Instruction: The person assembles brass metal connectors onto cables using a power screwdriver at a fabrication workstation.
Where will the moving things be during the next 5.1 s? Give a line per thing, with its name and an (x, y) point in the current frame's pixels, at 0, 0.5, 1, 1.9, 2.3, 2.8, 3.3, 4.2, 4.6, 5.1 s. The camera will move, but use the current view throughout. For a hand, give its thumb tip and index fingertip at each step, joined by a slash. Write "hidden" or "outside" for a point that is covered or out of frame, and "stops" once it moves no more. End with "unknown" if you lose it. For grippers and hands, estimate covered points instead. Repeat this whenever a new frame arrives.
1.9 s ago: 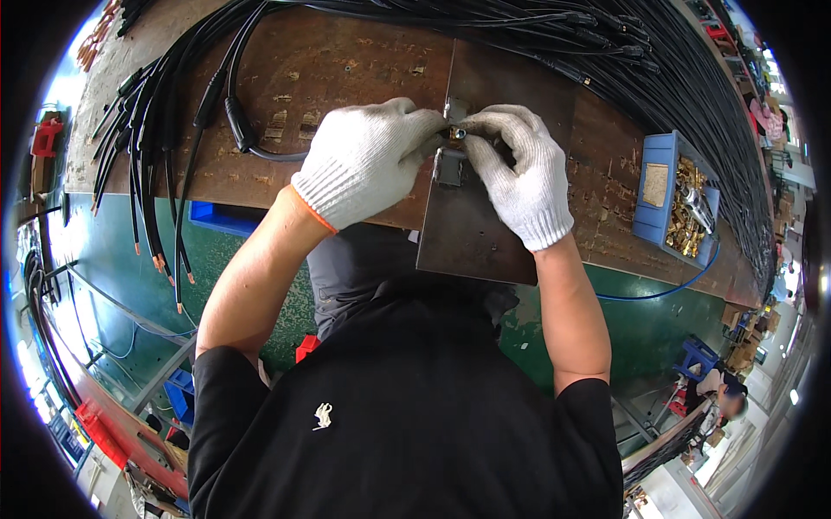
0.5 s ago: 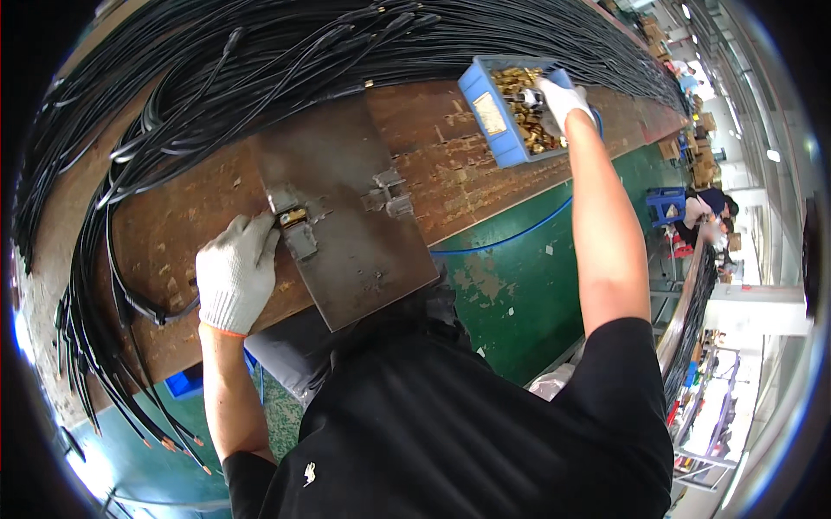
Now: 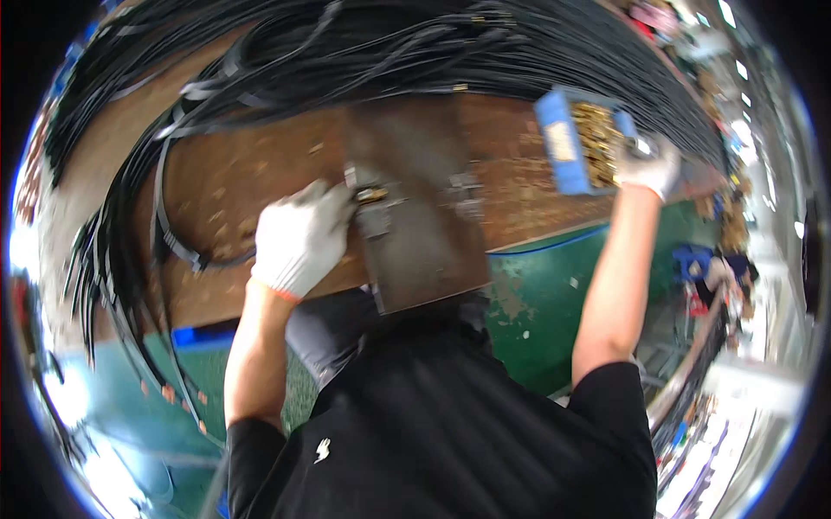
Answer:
silver pneumatic screwdriver: (641, 147) (577, 135) (428, 134) (391, 141) (396, 152) (506, 124) (626, 138) (619, 144) stops
black cable with rubber sleeve: (178, 247) (188, 233) (188, 239) (189, 237) (190, 236) (191, 240) (210, 242) (226, 236) (228, 238) (246, 219)
brass connector: (371, 195) (371, 195) (371, 195) (371, 195) (371, 195) (373, 185) (394, 194) (414, 196) (422, 200) (461, 151)
left hand: (343, 205)/(344, 197) (350, 199)/(349, 186) (350, 199)/(349, 185) (343, 199)/(347, 189) (345, 197)/(349, 185) (349, 194)/(344, 177) (362, 204)/(367, 182) (385, 215)/(385, 193) (373, 239)/(394, 195) (283, 259)/(265, 199)
right hand: (658, 133)/(653, 136) (649, 111)/(625, 92) (440, 102)/(415, 70) (352, 144)/(338, 106) (357, 165)/(372, 115) (566, 69)/(539, 48) (633, 117)/(629, 120) (424, 189)/(409, 177) (434, 189)/(413, 181) (475, 136)/(451, 133)

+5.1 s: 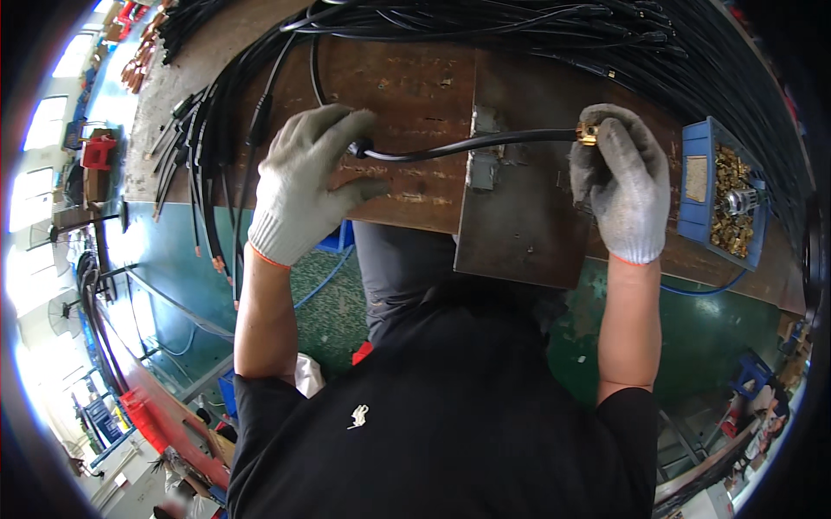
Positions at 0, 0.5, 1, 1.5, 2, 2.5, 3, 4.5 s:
black cable with rubber sleeve: (340, 130) (332, 113) (344, 140) (336, 147) (311, 151) (258, 72) (259, 50) (326, 132)
brass connector: (588, 134) (590, 183) (541, 234) (518, 233) (520, 206) (519, 80) hidden (467, 182)
left hand: (371, 183)/(368, 118) (414, 194)/(423, 149) (473, 233)/(456, 179) (476, 242)/(495, 197) (473, 221)/(513, 152) outside (504, 66)/(515, 63) (415, 99)/(498, 120)
right hand: (607, 123)/(583, 112) (617, 187)/(600, 163) (548, 254)/(556, 225) (523, 260)/(533, 233) (507, 218)/(509, 195) (548, 79)/(534, 53) (524, 28)/(496, 28) (444, 193)/(465, 145)

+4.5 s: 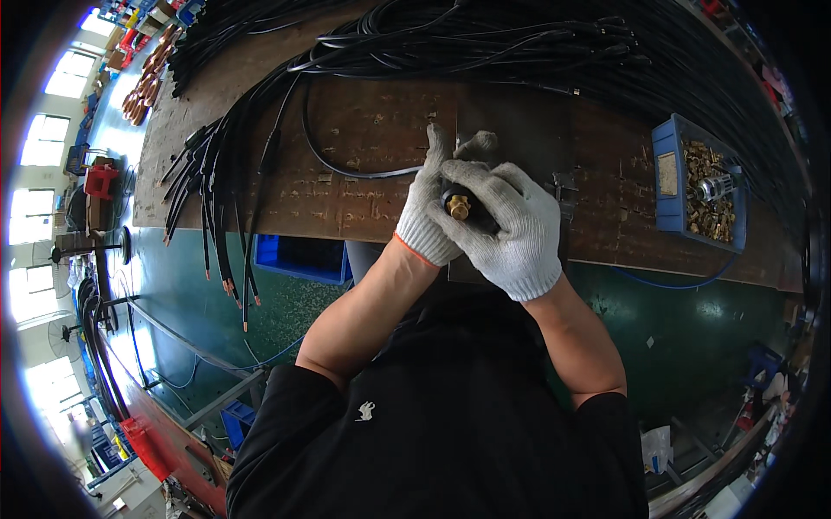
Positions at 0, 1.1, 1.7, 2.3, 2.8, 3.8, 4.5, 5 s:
black cable with rubber sleeve: (331, 166) (415, 26) (415, 26) (415, 26) (415, 26) (415, 26) (415, 26) hidden
brass connector: (457, 205) outside outside hidden hidden hidden hidden hidden
black cable with rubber sleeve: (270, 151) (291, 154) (286, 154) (301, 155) (293, 150) (300, 149) (291, 162) (294, 152)
left hand: (407, 133)/(477, 146) (282, 223)/(281, 218) (353, 263)/(354, 242) (400, 236)/(406, 219) (419, 221)/(428, 206) (418, 215)/(426, 200) (412, 213)/(418, 201) (429, 212)/(456, 181)
right hand: (435, 209)/(449, 166) (346, 327)/(353, 291) (372, 302)/(371, 295) (470, 228)/(473, 222) (706, 155)/(710, 137) (703, 214)/(708, 208) (677, 205)/(687, 191) (651, 198)/(648, 177)

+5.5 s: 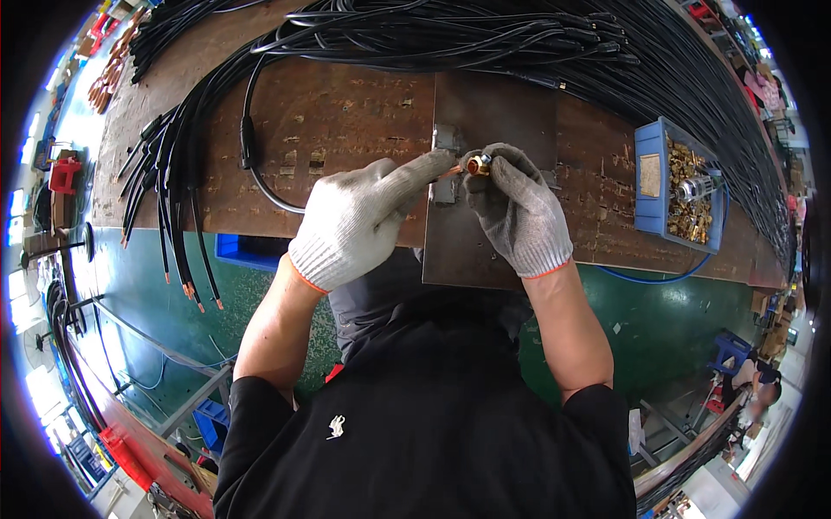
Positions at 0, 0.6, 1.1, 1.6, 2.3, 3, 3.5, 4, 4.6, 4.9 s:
silver pneumatic screwdriver: (697, 187) (697, 187) (697, 187) (697, 187) (697, 187) (697, 187) (701, 180) (745, 235) (515, 112) (483, 109)
brass connector: (479, 165) (475, 168) (451, 187) (445, 181) (433, 157) (442, 161) stops
left hand: (386, 200)/(437, 158) (385, 209)/(445, 156) (413, 205)/(433, 177) (420, 196)/(423, 177) (420, 167)/(424, 151) (404, 166)/(412, 155) (421, 164)/(428, 150) stops
right hand: (501, 164)/(488, 150) (495, 165)/(481, 152) (464, 186)/(455, 171) (458, 186)/(451, 171) (452, 157)/(454, 148) (584, 141)/(593, 134) (692, 164)/(699, 171) (773, 234)/(772, 216) (571, 146)/(578, 105) (457, 117)/(474, 66)

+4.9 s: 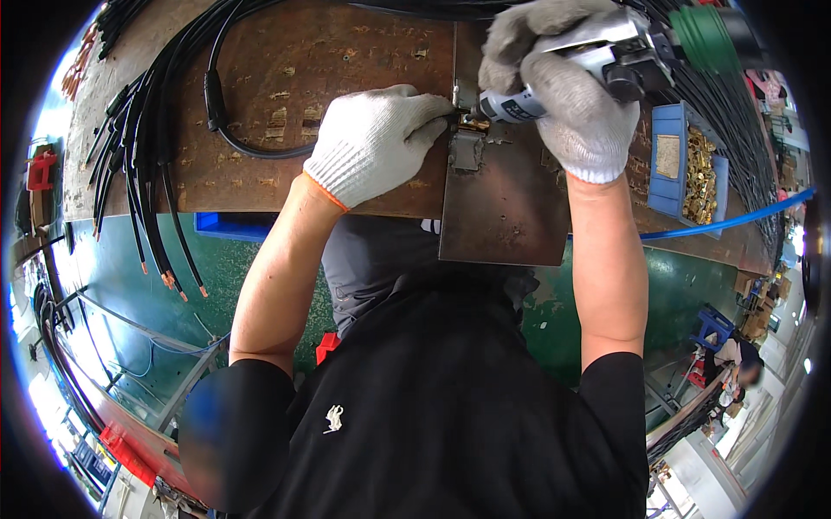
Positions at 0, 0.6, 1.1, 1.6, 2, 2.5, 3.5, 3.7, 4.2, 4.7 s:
silver pneumatic screwdriver: (582, 75) (551, 56) (548, 57) (729, 141) (711, 171) stops
black cable with rubber sleeve: (214, 100) (215, 102) (214, 102) (212, 99) (214, 106) (243, 100) (287, 90) (283, 60) (384, 102) (396, 114)
brass connector: (474, 123) (474, 123) (474, 123) (468, 121) (502, 158) (548, 155) (643, 127) (661, 156) (670, 261) (648, 262)
left hand: (434, 123)/(439, 108) (433, 127)/(437, 113) (433, 121)/(438, 108) (414, 119)/(414, 94) (432, 151)/(444, 123) (479, 159)/(487, 131) (263, 120)/(274, 71) (319, 132)/(339, 89) (467, 238)/(472, 174) (475, 236)/(500, 185)
right hand: (525, 75)/(544, 19) (444, 94)/(486, 40) (465, 90)/(519, 63) (782, 149)/(777, 118) (727, 161)/(725, 161) (657, 132)/(636, 104) (652, 115)/(616, 99) (665, 141)/(632, 118) (581, 236)/(592, 208) (555, 244)/(561, 224)

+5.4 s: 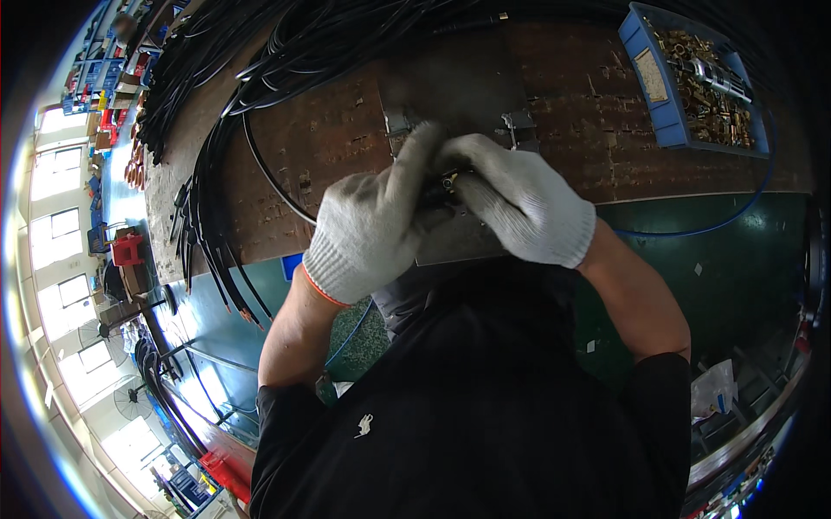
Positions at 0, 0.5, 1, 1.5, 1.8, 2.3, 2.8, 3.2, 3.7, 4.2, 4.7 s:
black cable with rubber sleeve: (279, 189) (251, 191) (224, 134) (247, 181) (281, 202) (283, 219) (282, 149) (285, 95) (294, 36) stops
brass connector: (451, 180) hidden hidden hidden (419, 156) (447, 118) (417, 50) (395, 5) outside stops
left hand: (411, 214)/(427, 136) (269, 138)/(343, 76) (406, 52)/(415, 46) (359, 47)/(394, 56) (300, 146)/(365, 125) (301, 199)/(378, 172) (299, 271)/(325, 266) (321, 265)/(342, 265) (303, 233)/(325, 222) (241, 279)/(230, 281) (221, 261)/(224, 259)
right hand: (442, 198)/(434, 175) (433, 59)/(414, 71) (375, 24)/(367, 47) (421, 25)/(405, 32) (372, 216)/(368, 149) (393, 204)/(381, 167) (495, 70)/(487, 57) (498, 72)/(492, 57) (521, 85)/(516, 67) (534, 104)/(532, 83) (557, 119)/(552, 104)

